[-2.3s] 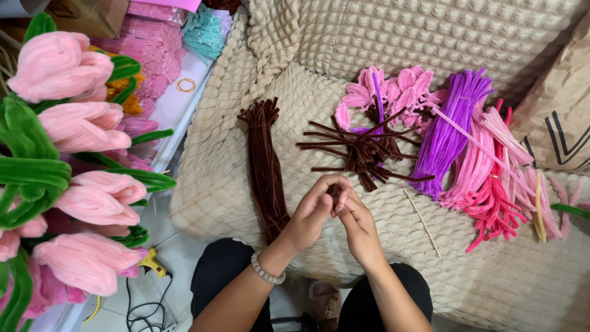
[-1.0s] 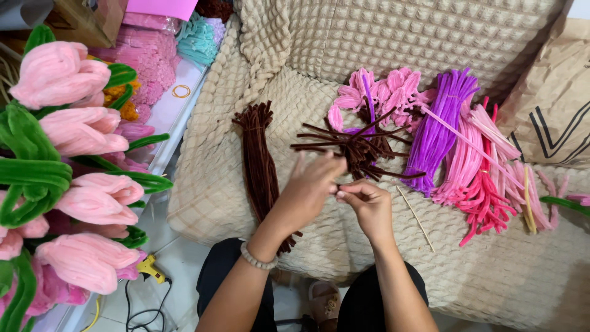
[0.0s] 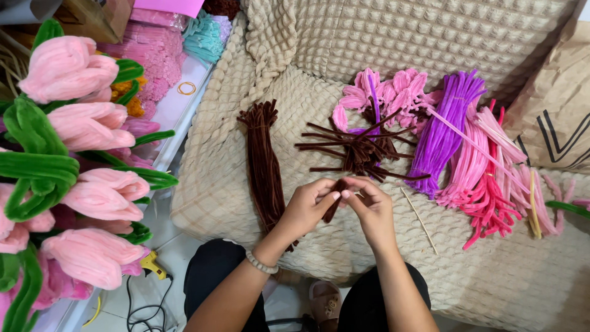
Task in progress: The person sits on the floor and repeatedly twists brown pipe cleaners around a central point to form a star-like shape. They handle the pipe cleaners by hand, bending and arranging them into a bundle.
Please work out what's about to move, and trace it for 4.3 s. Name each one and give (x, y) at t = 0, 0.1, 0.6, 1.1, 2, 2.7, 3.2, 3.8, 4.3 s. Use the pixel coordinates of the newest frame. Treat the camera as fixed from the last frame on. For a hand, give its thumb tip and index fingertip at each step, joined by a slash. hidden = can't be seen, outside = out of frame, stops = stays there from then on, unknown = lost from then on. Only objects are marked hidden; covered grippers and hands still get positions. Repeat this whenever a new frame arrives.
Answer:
bunch of short folded brown pipe cleaners: (334, 199) (335, 199) (337, 199) (336, 190) (330, 183) (325, 194) (335, 185) (344, 184) (329, 194)
left hand: (339, 194)/(346, 186) (338, 194)/(342, 186) (332, 182)/(335, 176) (338, 187)/(334, 186) (319, 191)/(326, 178) (327, 184)/(326, 174) (310, 179)/(315, 171) (322, 179)/(322, 176) (336, 190)/(346, 164)
right hand: (344, 193)/(342, 183) (343, 192)/(343, 185) (353, 188)/(350, 183) (337, 196)/(337, 181) (349, 190)/(347, 186) (332, 196)/(338, 182) (345, 193)/(340, 187) (352, 188)/(338, 185) (335, 198)/(323, 192)

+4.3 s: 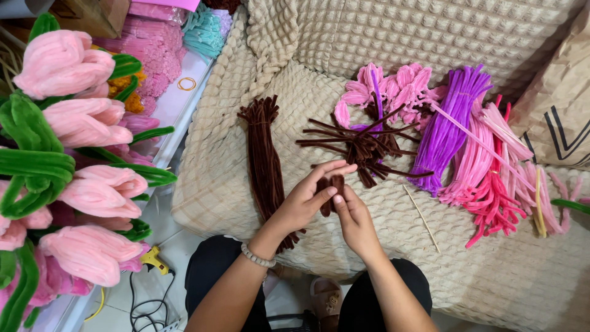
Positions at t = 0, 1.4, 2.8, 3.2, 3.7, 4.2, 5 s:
bunch of short folded brown pipe cleaners: (330, 192) (281, 171) (275, 150) (293, 171) (300, 154) (335, 169) (341, 176)
long brown pipe cleaner: hidden hidden (272, 121) (312, 110) (446, 155) (385, 212) (382, 210)
left hand: (337, 188)/(347, 161) (287, 174)/(289, 176) (275, 154)/(278, 143) (293, 171)/(290, 172) (306, 160)/(306, 151) (354, 175)/(360, 162) (364, 171)/(352, 183)
right hand: (336, 196)/(324, 190) (270, 116)/(275, 116) (273, 100)/(278, 105) (347, 75)/(347, 78) (477, 104)/(475, 112) (361, 175)/(365, 169) (358, 175)/(358, 171)

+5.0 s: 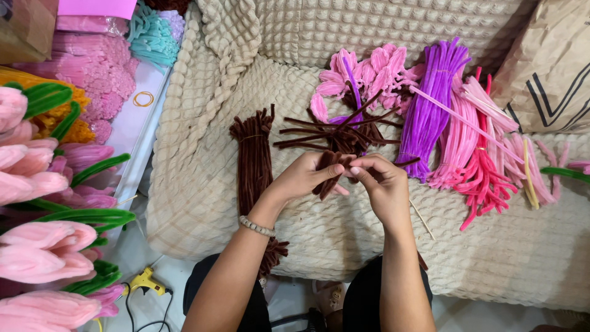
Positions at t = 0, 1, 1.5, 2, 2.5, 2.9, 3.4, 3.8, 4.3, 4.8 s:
bunch of short folded brown pipe cleaners: (330, 173) (331, 180) (334, 182) (324, 175) (327, 178) (325, 179) (315, 175) (311, 177) (302, 177) hidden
long brown pipe cleaner: (378, 205) (377, 206) (375, 207) (370, 204) (367, 196) (363, 180) (343, 166) (328, 156) (325, 172) (341, 215)
left hand: (353, 166)/(342, 179) (352, 171)/(329, 185) (354, 183)/(331, 192) (345, 165)/(347, 162) (334, 153)/(349, 149) (337, 158)/(348, 149) (320, 142)/(345, 149) (321, 142)/(329, 156) (307, 138)/(315, 176) (352, 192)/(333, 215)
right hand: (348, 169)/(347, 164) (348, 173)/(357, 167) (341, 174)/(352, 170) (337, 171)/(341, 163) (337, 170)/(343, 167) (344, 171)/(345, 168) (346, 172)/(345, 166) (345, 174)/(344, 174) (411, 155)/(410, 152) (363, 158)/(356, 151)

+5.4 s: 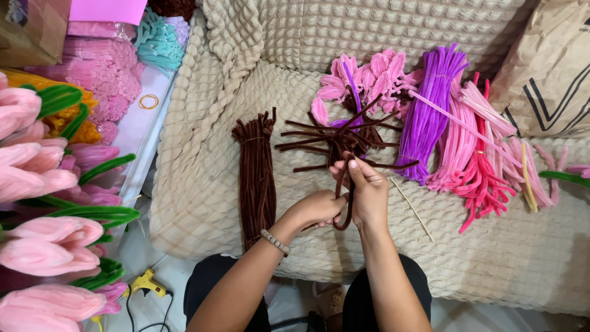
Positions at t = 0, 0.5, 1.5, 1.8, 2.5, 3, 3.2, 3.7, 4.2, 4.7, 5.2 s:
bunch of short folded brown pipe cleaners: hidden hidden (335, 217) (303, 201) hidden hidden hidden (315, 183) (322, 189) (324, 181) (328, 199)
long brown pipe cleaner: (345, 217) (369, 178) (379, 171) (343, 171) (315, 193) (324, 192) (320, 192) (342, 124) (357, 124) (348, 122) (342, 164)
left hand: (350, 198)/(339, 221) (355, 193)/(352, 213) (353, 191)/(352, 202) (332, 178)/(331, 189) (312, 198)/(316, 203) (322, 192)/(329, 191) (322, 197)/(325, 195) (322, 167)/(320, 154) (332, 171)/(332, 161) (327, 162)/(332, 164) (339, 180)/(343, 168)
right hand: (352, 162)/(347, 154) (403, 147)/(393, 142) (425, 137)/(421, 131) (356, 172)/(356, 150) (318, 192)/(321, 204) (330, 194)/(327, 202) (333, 197)/(329, 203) (345, 173)/(345, 164) (318, 186)/(310, 188) (321, 184)/(315, 191) (344, 170)/(345, 167)

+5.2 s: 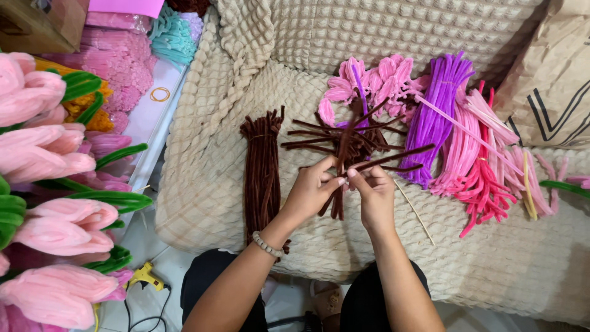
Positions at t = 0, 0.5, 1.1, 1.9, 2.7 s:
bunch of short folded brown pipe cleaners: (334, 198) (326, 187) (331, 182) (333, 186) (323, 186)
long brown pipe cleaner: (348, 164) (323, 165) (329, 165) stops
left hand: (346, 179)/(349, 168) (337, 162)/(332, 163) (336, 167)/(340, 155) (334, 168)/(339, 155) (332, 172)/(336, 156)
right hand: (350, 170)/(351, 168) (331, 177)/(328, 163) (328, 189)/(327, 197) (327, 182)/(325, 197) (324, 190)/(313, 193)

